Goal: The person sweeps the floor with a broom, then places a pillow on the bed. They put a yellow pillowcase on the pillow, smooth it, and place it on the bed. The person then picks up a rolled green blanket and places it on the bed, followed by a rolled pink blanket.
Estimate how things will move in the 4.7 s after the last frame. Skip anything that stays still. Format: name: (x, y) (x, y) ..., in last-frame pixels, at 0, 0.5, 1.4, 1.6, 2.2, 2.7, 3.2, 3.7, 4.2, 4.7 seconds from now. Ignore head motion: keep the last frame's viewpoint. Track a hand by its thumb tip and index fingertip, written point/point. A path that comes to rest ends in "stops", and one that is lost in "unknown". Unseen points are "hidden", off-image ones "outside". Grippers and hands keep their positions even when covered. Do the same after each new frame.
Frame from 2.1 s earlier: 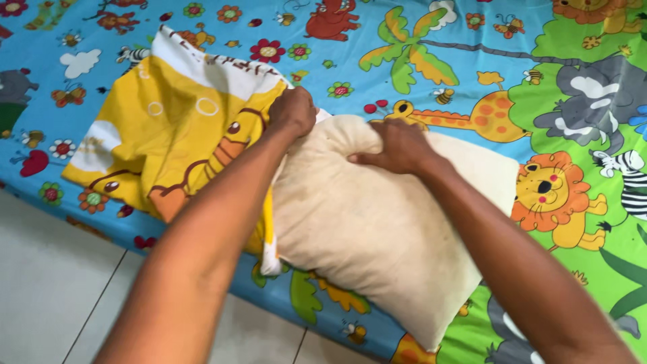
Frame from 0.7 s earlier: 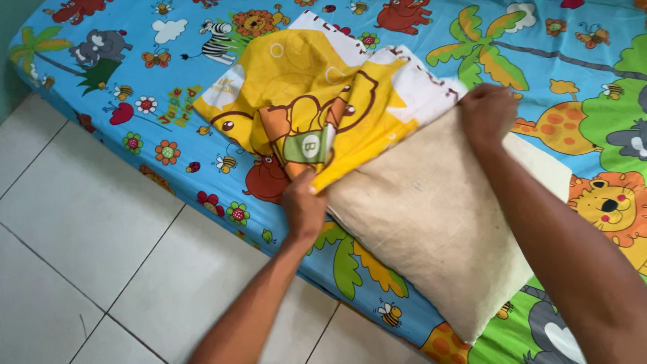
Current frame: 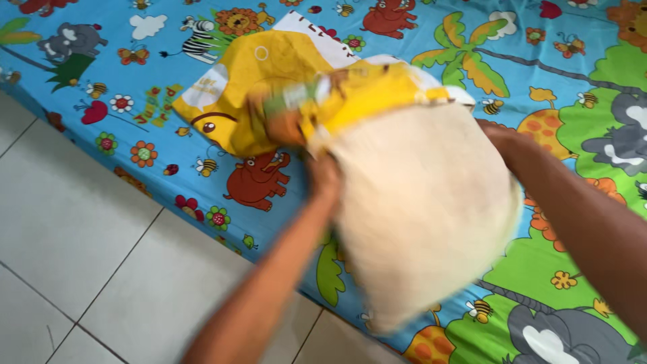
cream pillow: (420, 197) (347, 202) (341, 210) (333, 207) (333, 207) (333, 207) (342, 230) (342, 228) (340, 236) (342, 235)
yellow duck pillowcase: (308, 91) (322, 78) (323, 85) (327, 77) (320, 92) (320, 104) (321, 97) stops
left hand: (321, 149)/(319, 146) (287, 108)/(277, 108) (281, 147)/(279, 149) (253, 109)/(249, 99) (236, 148)/(226, 143) (253, 186)/(250, 179) (260, 167)/(259, 171) (260, 173)/(260, 171) (273, 179)/(282, 180) (296, 196)/(306, 201)
right hand: (439, 142)/(433, 152) (427, 128)/(432, 117) (430, 147)/(438, 150) (454, 135)/(455, 130) (437, 151)/(442, 143) (426, 171)/(429, 159) (421, 155)/(421, 148) (437, 152)/(435, 140) (423, 151)/(418, 149) (390, 172)/(388, 171)

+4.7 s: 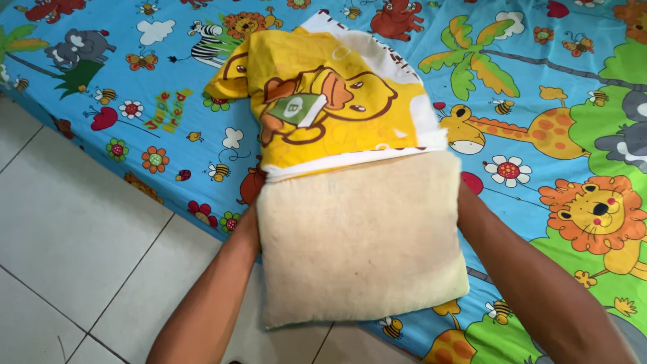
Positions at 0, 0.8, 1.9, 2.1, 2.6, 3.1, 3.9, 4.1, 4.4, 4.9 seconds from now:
cream pillow: (361, 238) (357, 248) (352, 291) (357, 300) (362, 189) (376, 154) (376, 203) (370, 218) (365, 217) (365, 211)
yellow duck pillowcase: (334, 99) (329, 110) (324, 134) (324, 147) (288, 66) (374, 33) (371, 74) (366, 88) (363, 88) (364, 95)
left hand: (307, 199)/(317, 203) (268, 196)/(277, 198) (275, 231)/(262, 230) (281, 276)/(259, 246) (284, 116)/(255, 104) (302, 85)/(284, 90) (287, 138)/(290, 137) (283, 165)/(287, 166) (280, 160)/(284, 147) (295, 168)/(287, 150)
right hand: (403, 173)/(399, 172) (425, 201)/(424, 187) (453, 188)/(445, 189) (451, 214)/(445, 202) (441, 108)/(451, 95) (481, 92)/(461, 100) (449, 140)/(460, 135) (457, 165)/(464, 166) (454, 160)/(456, 150) (438, 170)/(431, 165)

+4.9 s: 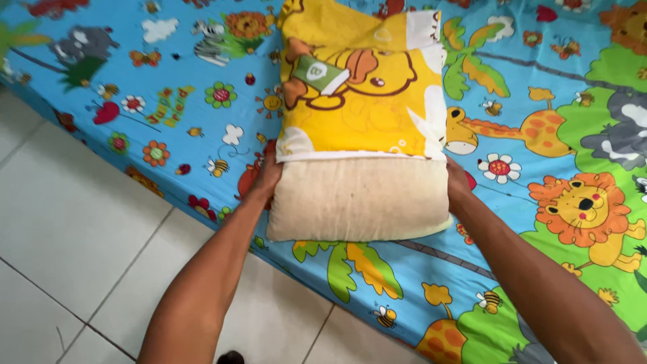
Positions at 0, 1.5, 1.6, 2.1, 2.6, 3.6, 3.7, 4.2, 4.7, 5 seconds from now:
cream pillow: (361, 195) outside outside (528, 83) outside (646, 100) outside (558, 216) (580, 301) (559, 296)
yellow duck pillowcase: (361, 86) (382, 116) (367, 61) outside outside outside outside (410, 145) (479, 158) (453, 165)
left hand: (293, 157)/(285, 140) outside outside outside outside outside outside outside (573, 253)/(567, 240) (554, 220)/(546, 197)
right hand: (432, 160)/(425, 155) outside/(594, 193) outside/(601, 242) (541, 109)/(508, 122) (414, 156)/(484, 78) (591, 170)/(551, 164) outside (629, 312)/(627, 275) (615, 278)/(642, 263) (577, 278)/(602, 262)

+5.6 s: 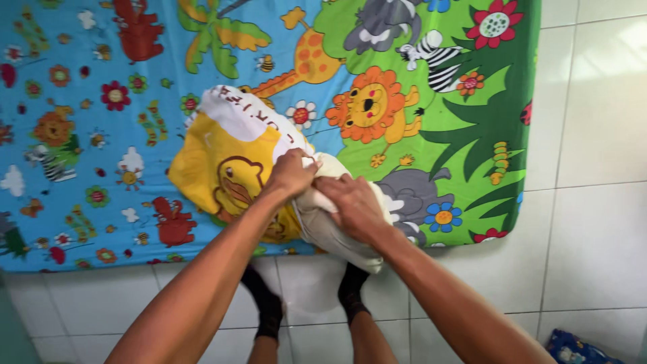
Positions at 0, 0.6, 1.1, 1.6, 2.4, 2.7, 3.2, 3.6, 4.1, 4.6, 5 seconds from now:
cream pillow: (339, 212) (252, 222) (200, 281) (181, 266) (146, 237) (135, 250) (163, 258) (157, 255) (178, 228) (70, 218) hidden
yellow duck pillowcase: (238, 160) (192, 167) (198, 163) (144, 187) (154, 164) (163, 166) (198, 164) (238, 195) (256, 180) (199, 179) (203, 154)
left hand: (319, 164)/(308, 159) (192, 206)/(192, 201) (178, 224)/(185, 205) (143, 304)/(108, 252) (7, 236)/outside (9, 233)/outside (41, 252)/(22, 247) (15, 240)/outside (83, 223)/(85, 211) outside (213, 129)/(205, 91)
right hand: (330, 212)/(317, 188) (261, 212)/(264, 191) (221, 225)/(231, 217) (155, 197)/(159, 174) (238, 192)/(233, 186) (210, 203)/(206, 197) (264, 212)/(259, 207) (328, 183)/(325, 187) (222, 287)/(199, 236) (156, 301)/(153, 288) (265, 209)/(276, 203)

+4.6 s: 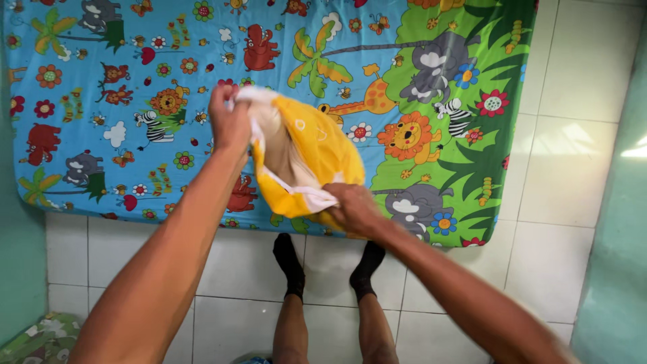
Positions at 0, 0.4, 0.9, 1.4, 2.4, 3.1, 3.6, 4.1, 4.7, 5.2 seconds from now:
yellow duck pillowcase: (308, 157) (305, 142) (316, 152) (316, 152) (316, 152) (316, 152) (316, 152) (314, 152) (426, 136) (361, 164)
left hand: (247, 98)/(240, 94) (377, 121)/(372, 102) (297, 186)/(288, 174) (256, 198)/(245, 186) (266, 159)/(264, 145) (323, 165)/(322, 143) (359, 175)/(362, 151) (378, 170)/(382, 155) (409, 131)/(410, 118) (298, 152)/(310, 156)
right hand: (325, 206)/(324, 199) (364, 179)/(368, 178) (363, 199)/(371, 178) (242, 176)/(242, 151) (273, 136)/(273, 116) (332, 147)/(341, 126) (369, 166)/(383, 151) (370, 172)/(366, 171) (408, 160)/(428, 137) (308, 180)/(322, 164)

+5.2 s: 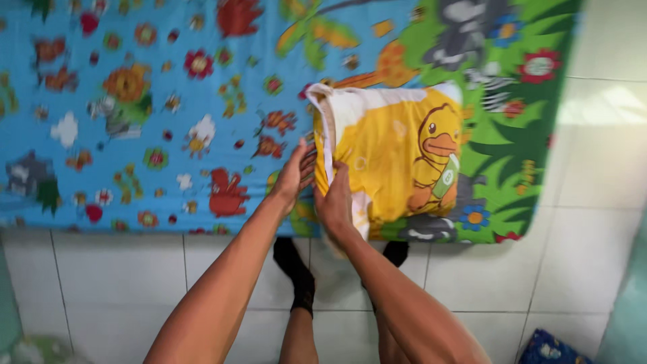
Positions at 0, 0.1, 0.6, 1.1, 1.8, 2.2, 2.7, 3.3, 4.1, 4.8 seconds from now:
cream pillow: hidden hidden hidden hidden hidden (309, 169) (317, 171) (308, 170) (296, 169) (291, 147)
yellow duck pillowcase: (384, 157) (367, 158) (338, 156) (323, 172) (338, 166) (330, 163) (327, 168) (319, 175) (332, 165) (330, 158)
left hand: (300, 145)/(315, 148) (287, 164)/(295, 160) (278, 202)/(274, 194) (279, 196)/(280, 197) (284, 202)/(285, 204) (310, 219)/(306, 205) (318, 219)/(325, 203) (295, 168)/(275, 172) (265, 209)/(258, 214) (280, 208)/(276, 210)
right hand: (315, 183)/(333, 160) (303, 191)/(313, 169) (287, 162)/(282, 158) (296, 153)/(300, 145) (318, 156)/(325, 142) (296, 129)/(310, 124) (303, 128)/(308, 128) (263, 141)/(263, 148) (303, 154)/(300, 139) (294, 153)/(296, 143)

